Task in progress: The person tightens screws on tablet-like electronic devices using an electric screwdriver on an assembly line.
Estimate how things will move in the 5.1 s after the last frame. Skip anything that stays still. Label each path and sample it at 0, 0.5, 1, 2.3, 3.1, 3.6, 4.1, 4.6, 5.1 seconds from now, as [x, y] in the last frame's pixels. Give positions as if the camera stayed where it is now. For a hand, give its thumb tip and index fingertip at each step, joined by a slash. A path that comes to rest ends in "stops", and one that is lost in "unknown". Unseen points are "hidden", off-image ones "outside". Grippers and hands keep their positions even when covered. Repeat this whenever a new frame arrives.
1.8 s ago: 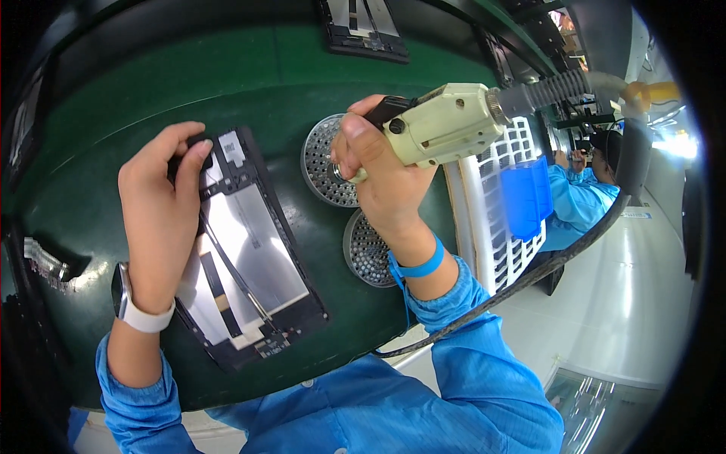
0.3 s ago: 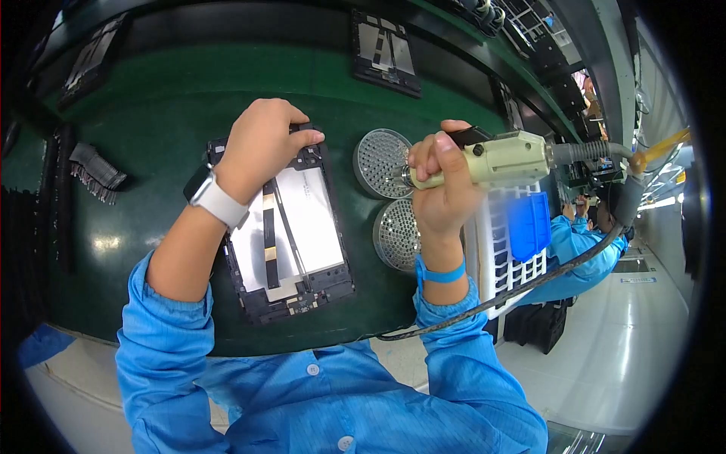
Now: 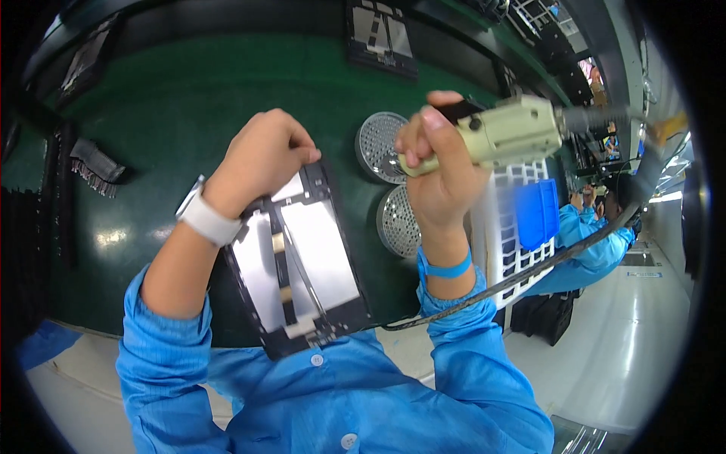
cream electric screwdriver: [505, 134] [427, 127] [388, 117] [429, 105] [403, 144] [450, 146] [479, 108] [468, 108] [461, 103]
open tablet with black frame: [293, 259] [290, 278] [305, 274] [322, 269] [296, 280] [274, 240] [179, 18] [158, 31] [158, 31]
open tablet with black frame: [380, 36] [380, 36] [380, 36] [380, 36] [380, 36] [380, 36] [380, 36] [319, 13] [303, 136]
left hand: [310, 154]/[307, 150] [307, 177]/[308, 177] [309, 179]/[308, 174] [301, 178]/[299, 176] [299, 182]/[297, 177] [318, 334]/[316, 297] [155, 60]/[157, 47] [274, 31]/[258, 20] [219, 224]/[212, 198]
right hand: [433, 113]/[435, 96] [337, 124]/[342, 107] [308, 131]/[324, 110] [376, 106]/[379, 101] [306, 161]/[314, 142] [348, 149]/[360, 131] [422, 98]/[427, 89] [416, 97]/[422, 92] [411, 93]/[418, 89]

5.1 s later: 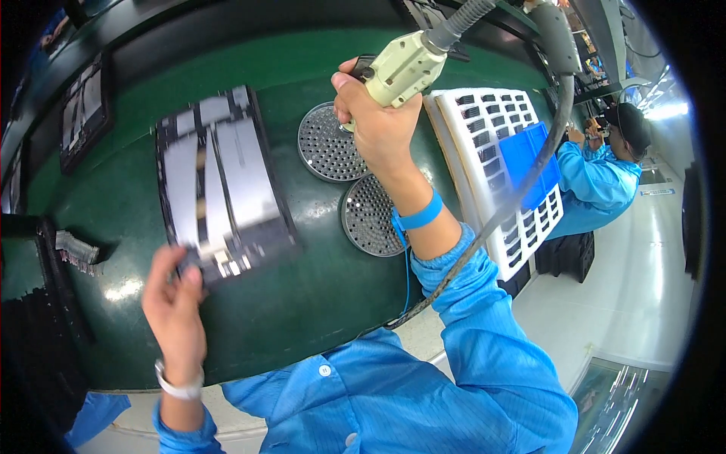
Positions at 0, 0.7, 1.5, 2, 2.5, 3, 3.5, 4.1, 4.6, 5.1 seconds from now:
cream electric screwdriver: [403, 69] [446, 95] [452, 101] [453, 104] [458, 108] [441, 104] [358, 123] [324, 132] [422, 68] [419, 65]
open tablet with black frame: [221, 182] [250, 249] [254, 259] [259, 264] [256, 260] [258, 272] [273, 304] stops
left hand: [195, 273]/[183, 249] [108, 243]/[104, 236] [252, 132]/[249, 134] [263, 147]/[259, 145] [261, 160]/[255, 147] [264, 166]/[261, 159] [271, 201]/[274, 199] stops
right hand: [340, 78]/[346, 70] [363, 93]/[377, 75] [362, 101]/[374, 84] [361, 105]/[372, 86] [362, 109]/[374, 86] [341, 112]/[353, 91] [267, 158]/[268, 137] [246, 172]/[250, 153] [357, 69]/[361, 66] [356, 73]/[355, 70]

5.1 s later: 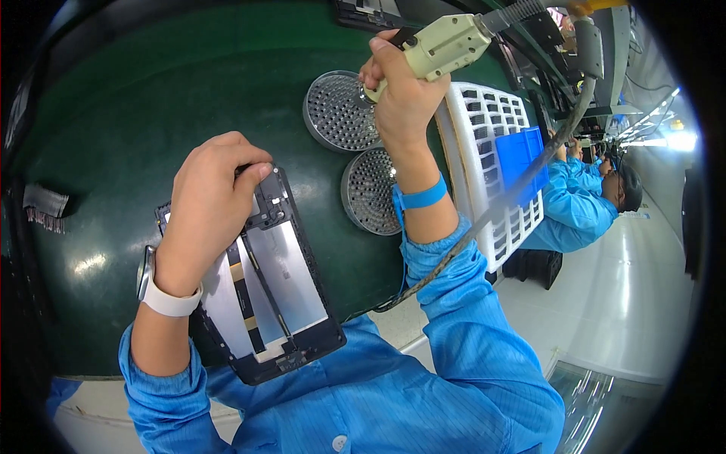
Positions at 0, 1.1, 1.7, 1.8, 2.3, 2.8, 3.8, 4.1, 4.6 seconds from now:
cream electric screwdriver: [444, 48] [376, 121] [509, 139] [488, 146] [481, 144] [447, 138] [307, 151] [514, 120] [506, 126]
open tablet with black frame: [256, 280] [251, 285] [241, 251] [225, 197] [214, 155] [198, 165] [186, 167] [188, 165] [177, 144]
left hand: [262, 166]/[264, 163] [263, 167]/[263, 165] [286, 359]/[281, 338] [259, 308]/[255, 278] [225, 265]/[205, 236] [236, 253]/[225, 234] [237, 256]/[229, 240] [229, 257]/[221, 240] [186, 254]/[186, 232]
right hand: [379, 43]/[378, 40] [252, 161]/[259, 132] [423, 118]/[420, 98] [412, 132]/[422, 115] [403, 136]/[413, 122] [294, 153]/[294, 117] [212, 200]/[207, 173] [418, 91]/[406, 57] [435, 107]/[439, 86]

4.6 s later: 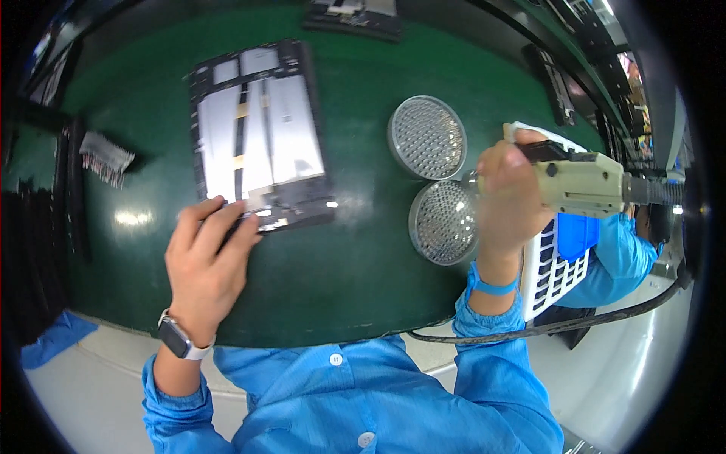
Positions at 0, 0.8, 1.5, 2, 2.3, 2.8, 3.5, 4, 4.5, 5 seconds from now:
cream electric screwdriver: [573, 184] [566, 198] [555, 195] [573, 209] [575, 213] [435, 182] [351, 185] [495, 92] [490, 84] [537, 130]
open tablet with black frame: [259, 134] [199, 3] [155, 27] stops
open tablet with black frame: [353, 16] [353, 16] [334, 1] [315, 26] [293, 155] [283, 165] [319, 145] [319, 145] [319, 145] [312, 148]
left hand: [245, 238]/[250, 218] [162, 49]/[172, 33] [279, 29]/[271, 0] [258, 47]/[257, 37] [269, 227]/[255, 182] [294, 244]/[273, 201] [150, 163]/[152, 134] [128, 155]/[130, 141] [136, 146]/[135, 132] [343, 52]/[338, 47]
right hand: [513, 153]/[519, 132] [499, 170]/[514, 158] [497, 174]/[507, 162] [520, 181]/[530, 164] [510, 181]/[515, 152] [313, 189]/[320, 158] [281, 209]/[287, 181] [426, 84]/[432, 73] [419, 80]/[426, 74] [469, 100]/[483, 85]

